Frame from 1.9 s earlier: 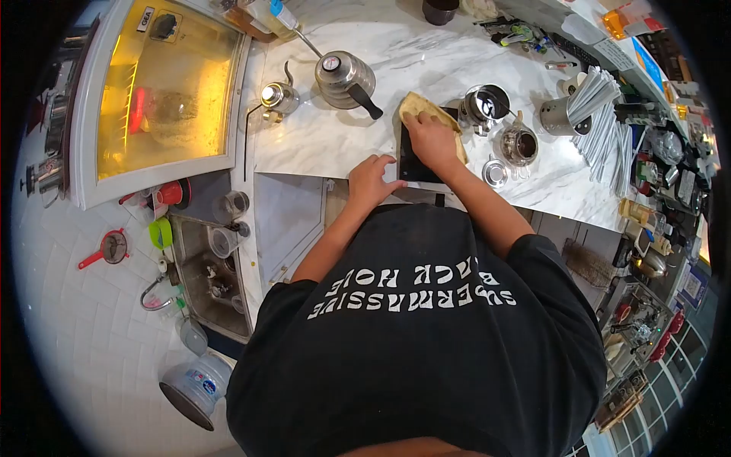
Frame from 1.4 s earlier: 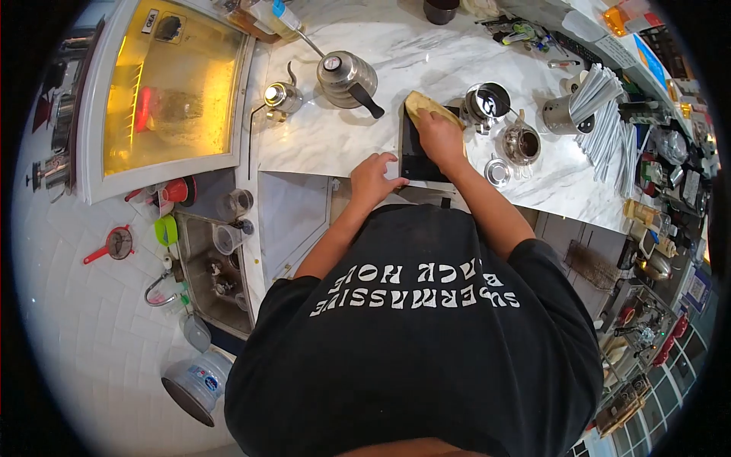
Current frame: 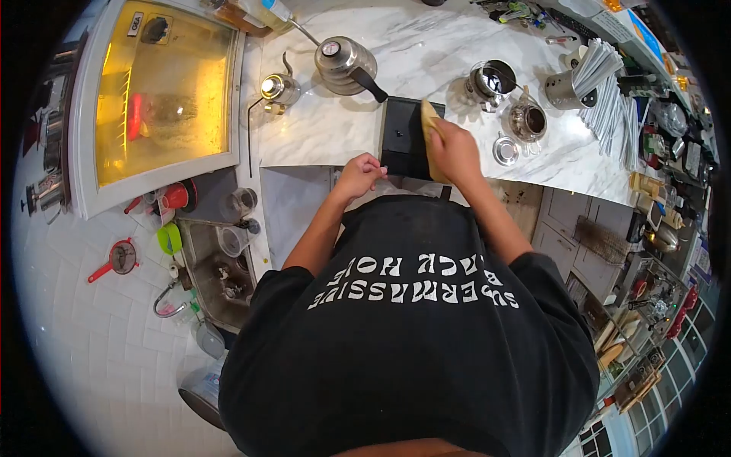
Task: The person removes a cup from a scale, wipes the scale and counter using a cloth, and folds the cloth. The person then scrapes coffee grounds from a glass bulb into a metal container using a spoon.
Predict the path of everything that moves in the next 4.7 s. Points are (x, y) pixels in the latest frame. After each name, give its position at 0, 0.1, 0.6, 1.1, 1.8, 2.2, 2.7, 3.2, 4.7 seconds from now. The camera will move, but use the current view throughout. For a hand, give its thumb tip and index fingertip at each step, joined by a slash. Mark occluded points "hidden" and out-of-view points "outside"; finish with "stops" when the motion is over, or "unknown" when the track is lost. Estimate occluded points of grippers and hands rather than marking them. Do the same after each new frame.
yellow cloth: (432, 137) (416, 124) (407, 171) (424, 111) (432, 42) (412, 57) (403, 106) (410, 149) (469, 168)
black digital scale: (410, 139) (407, 141) (391, 142) (362, 154) (362, 155) (359, 153) (337, 158) (339, 168) (352, 151)
left hand: (385, 170)/(379, 169) (385, 171)/(378, 170) (363, 167)/(359, 165) (328, 177)/(327, 175) (327, 177)/(326, 178) (321, 172)/(321, 173) (302, 176)/(303, 177) (301, 178)/(303, 179) (314, 168)/(314, 167)
right hand: (431, 131)/(430, 123) (407, 134)/(408, 127) (405, 156)/(403, 147) (440, 81)/(448, 74) (405, 47)/(414, 31) (403, 79)/(396, 63) (400, 134)/(389, 118) (406, 179)/(398, 160) (457, 172)/(465, 162)

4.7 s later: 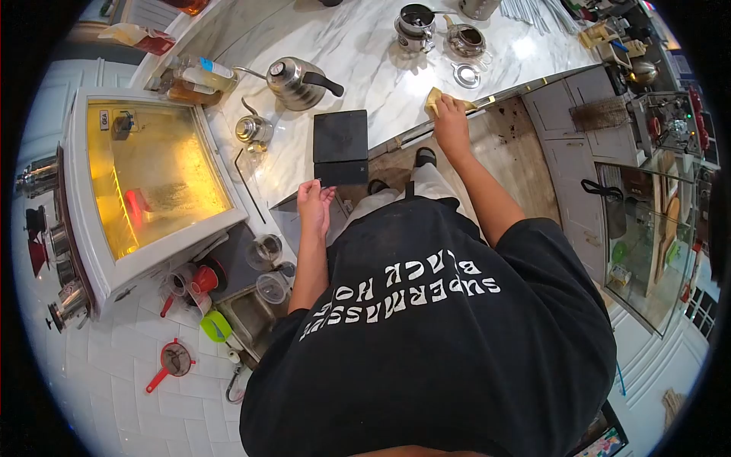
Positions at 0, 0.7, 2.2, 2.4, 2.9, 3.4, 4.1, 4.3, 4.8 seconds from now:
yellow cloth: (445, 104) (447, 99) (462, 101) (457, 98) (448, 82) (442, 92) (484, 84) (484, 83) (468, 80)
black digital scale: (340, 147) (341, 147) (344, 144) (344, 144) (345, 144) (346, 145) (384, 108) (390, 97) (390, 98)
left hand: (315, 181)/(316, 180) (315, 179)/(315, 179) (322, 178)/(321, 178) (323, 178)/(322, 178) (323, 178)/(323, 179) (326, 179)/(325, 180) (375, 142)/(373, 144) (384, 129)/(382, 132) (386, 133)/(384, 135)
right hand: (438, 114)/(439, 100) (440, 82)/(446, 84) (445, 92)/(447, 90) (440, 90)/(443, 88) (428, 72)/(431, 68) (436, 85)/(433, 77) (482, 75)/(476, 69) (482, 76)/(476, 70) (464, 74)/(455, 67)

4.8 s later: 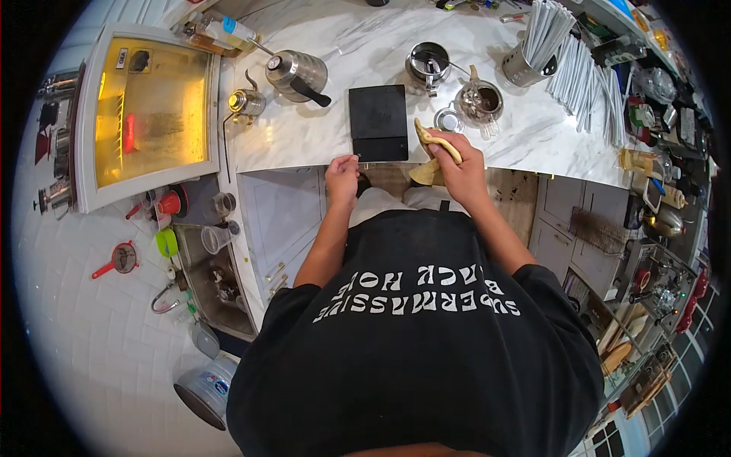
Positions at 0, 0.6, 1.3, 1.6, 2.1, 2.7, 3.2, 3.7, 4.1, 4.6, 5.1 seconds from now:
yellow cloth: (434, 154) (388, 153) (269, 153) (248, 149) (266, 157) (245, 176) (269, 136) (277, 143) (277, 144) (271, 144) (271, 144)
left hand: (354, 156)/(353, 157) (361, 139)/(365, 117) (251, 146)/(250, 141) (222, 145)/(220, 139) (254, 166)/(252, 158) (225, 165)/(223, 160) (255, 157)/(253, 151) (262, 170)/(261, 165) (263, 174)/(262, 166) (261, 164)/(256, 159) (237, 115)/(242, 119)
right hand: (433, 147)/(429, 134) (393, 147)/(385, 133) (305, 148)/(314, 137) (294, 142)/(295, 133) (309, 168)/(303, 161) (284, 159)/(286, 148) (307, 148)/(304, 141) (315, 164)/(312, 157) (317, 171)/(311, 160) (311, 157)/(312, 142) (289, 80)/(310, 89)

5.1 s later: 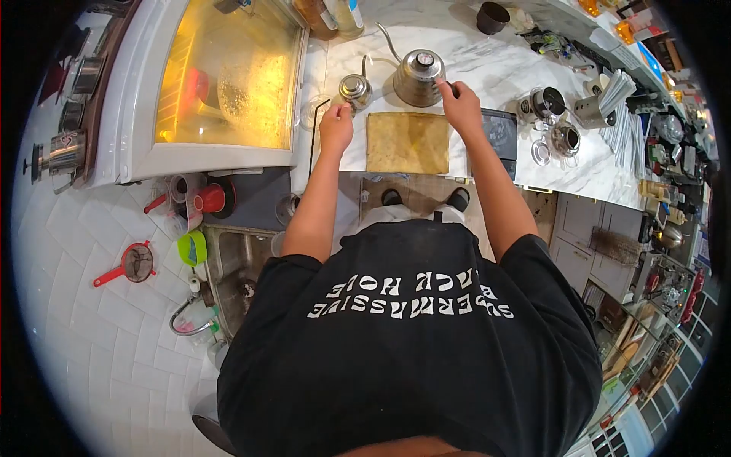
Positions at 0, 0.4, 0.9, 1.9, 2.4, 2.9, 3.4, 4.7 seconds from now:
large steel gooseneck kettle: (419, 78) (419, 79) (437, 88) (437, 145) (429, 148) (429, 147) hidden (428, 144)
small steel gooseneck kettle: (354, 91) (353, 93) (353, 102) (374, 147) (379, 148) stops
left hand: (346, 103)/(345, 109) (346, 106)/(352, 111) (345, 115)/(351, 122) (365, 165)/(371, 173) (369, 165)/(375, 173) (368, 166)/(374, 173) (369, 163)/(375, 171) (376, 157)/(372, 147)
right hand: (438, 82)/(448, 97) (438, 82)/(438, 100) (463, 94)/(464, 115) (462, 158)/(462, 178) (453, 164)/(454, 184) (453, 164)/(453, 183) unknown

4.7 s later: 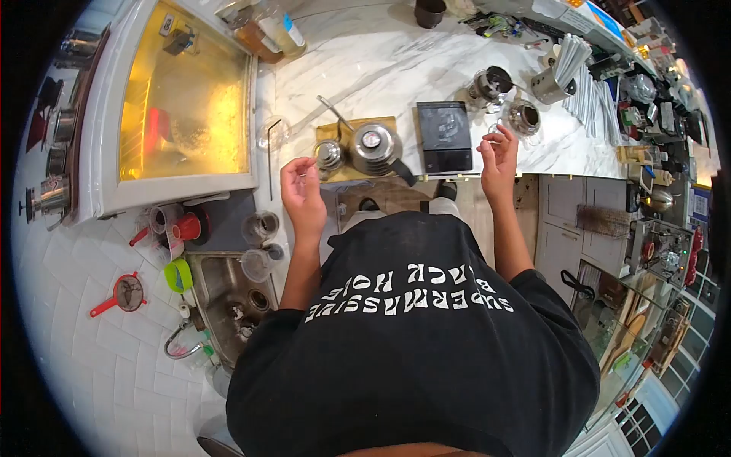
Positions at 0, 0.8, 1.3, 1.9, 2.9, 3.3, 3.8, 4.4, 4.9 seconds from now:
round metal coffee filter: (495, 82) (495, 82) (495, 82) (495, 82) (495, 82) (496, 80) (499, 74) (508, 74) (508, 74)
thin metal spoon: (514, 87) (520, 87) (523, 82) (525, 83) (525, 83) (525, 83) (530, 86) (537, 85) hidden
left hand: (312, 168)/(307, 158) (496, 124)/(489, 117) (501, 110)/(492, 105) (480, 122)/(471, 117) (500, 109)/(488, 102) (503, 103)/(495, 97) (491, 84)/(486, 77) (502, 93)/(489, 82) (492, 164)/(481, 150)
right hand: (483, 141)/(495, 126) (526, 99)/(526, 91) (534, 93)/(532, 85) (554, 96)/(554, 86) (547, 92)/(547, 83) (550, 103)/(550, 95) (544, 104)/(542, 92) (558, 121)/(558, 110) (537, 139)/(536, 125)

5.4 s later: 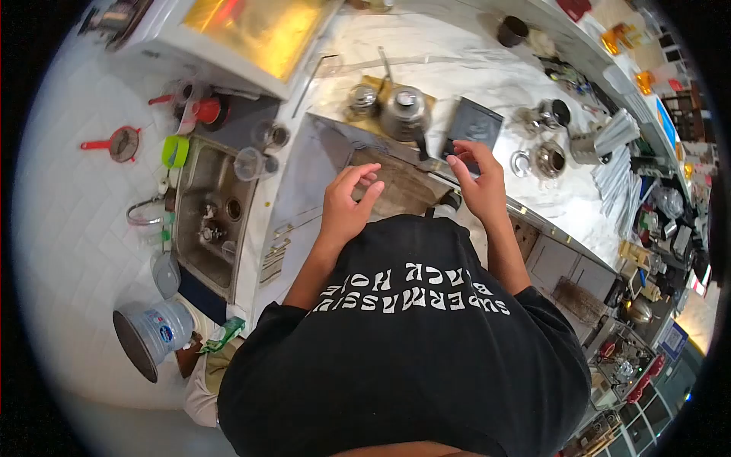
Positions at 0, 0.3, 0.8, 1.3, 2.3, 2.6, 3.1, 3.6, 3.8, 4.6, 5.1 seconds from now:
clear plastic cup of coffee: (274, 136) (274, 136) (274, 136) (275, 133) (417, 184) (488, 154) (494, 125) (514, 127) hidden hidden hidden
round metal coffee filter: (554, 113) (554, 113) (554, 113) (554, 113) (554, 113) (554, 113) (554, 113) (554, 113) (554, 113) (567, 108) (507, 115)
thin metal spoon: hidden hidden hidden hidden hidden hidden hidden hidden hidden (590, 121) (539, 119)
left hand: (380, 185)/(377, 167) (289, 204)/(285, 189) (245, 214)/(240, 202) (238, 216)/(234, 205) (326, 177)/(329, 161) (407, 156)/(411, 142) (454, 141)/(455, 129) (519, 124)/(519, 116) (548, 120)/(542, 109) (554, 107)/(551, 114) (488, 116)/(486, 126)
right hand: (450, 160)/(456, 144) (342, 162)/(348, 146) (269, 153)/(261, 126) (266, 149)/(254, 123) (408, 197)/(430, 165) (481, 165)/(500, 138) (483, 138)/(499, 107) (553, 153)/(565, 150) (557, 140)/(573, 135) (587, 132)/(591, 127) (540, 131)/(541, 123)

